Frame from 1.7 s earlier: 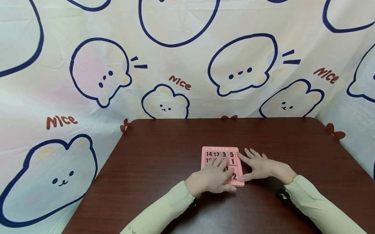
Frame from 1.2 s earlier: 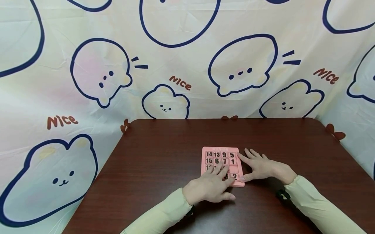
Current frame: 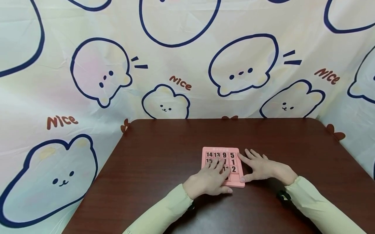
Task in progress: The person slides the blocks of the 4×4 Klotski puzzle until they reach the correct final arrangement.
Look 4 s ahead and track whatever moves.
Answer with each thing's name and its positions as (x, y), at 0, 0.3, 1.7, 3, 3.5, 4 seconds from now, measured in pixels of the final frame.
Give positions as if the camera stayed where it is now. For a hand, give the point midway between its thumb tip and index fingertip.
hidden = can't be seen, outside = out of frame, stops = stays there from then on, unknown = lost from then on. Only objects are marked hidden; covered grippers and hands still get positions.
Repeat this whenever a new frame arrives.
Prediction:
pink tile number 3: hidden (226, 177) (234, 177) stops
pink tile number 4: hidden hidden hidden (219, 176) (226, 176) (226, 177)
left hand: (228, 179) (222, 181) (230, 188) (216, 189) (224, 189) (205, 166)

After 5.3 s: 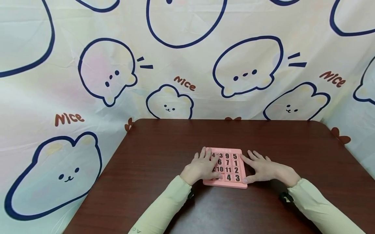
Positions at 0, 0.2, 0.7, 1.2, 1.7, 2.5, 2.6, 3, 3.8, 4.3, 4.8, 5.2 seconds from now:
pink tile number 12: (212, 169) (212, 169) (212, 169) (212, 169) (212, 173) (211, 179) stops
pink tile number 15: (212, 162) (212, 162) (212, 162) (212, 162) (212, 162) (212, 162) (211, 164) (211, 167) (211, 172) stops
left hand: (216, 165) (215, 165) (214, 165) (204, 153) unknown

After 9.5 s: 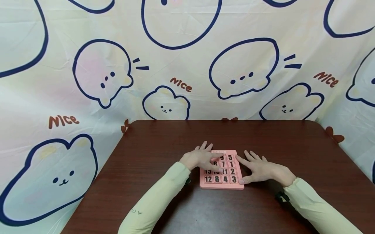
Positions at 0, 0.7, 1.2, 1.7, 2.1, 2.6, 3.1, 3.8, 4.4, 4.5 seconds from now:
pink tile number 5: (230, 157) (230, 157) (230, 157) (230, 157) (229, 158) (226, 158) (225, 158) stops
left hand: (219, 162) (214, 162) (214, 161) (227, 161) unknown

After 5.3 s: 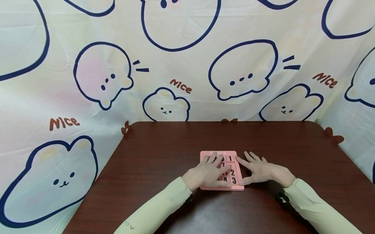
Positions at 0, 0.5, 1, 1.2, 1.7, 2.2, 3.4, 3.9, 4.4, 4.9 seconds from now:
pink tile number 2: (233, 173) (233, 173) (232, 169) (231, 166) stops
pink tile number 3: (234, 181) (234, 181) (234, 181) (234, 181) (234, 181) (234, 180) (232, 173) stops
pink tile number 4: (226, 180) (226, 180) (226, 180) (226, 180) (226, 180) (226, 180) (226, 180) (225, 180) (227, 180) (234, 181)
left hand: (228, 176) (230, 185) (228, 182) (227, 177) (230, 179) (233, 189) (229, 183) (221, 190) (220, 193) (228, 193)

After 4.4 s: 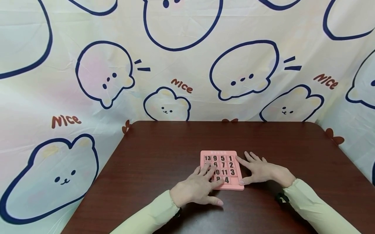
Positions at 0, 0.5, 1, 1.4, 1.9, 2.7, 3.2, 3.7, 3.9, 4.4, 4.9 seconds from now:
pink tile number 12: hidden hidden hidden (208, 180) (208, 180) (208, 180) (208, 180) (208, 180) (209, 179) (217, 180) (217, 180)
left hand: (220, 192) (228, 192) (224, 188) (215, 188) (214, 191) (223, 192) (211, 185) (203, 189) (204, 190) (211, 190) unknown

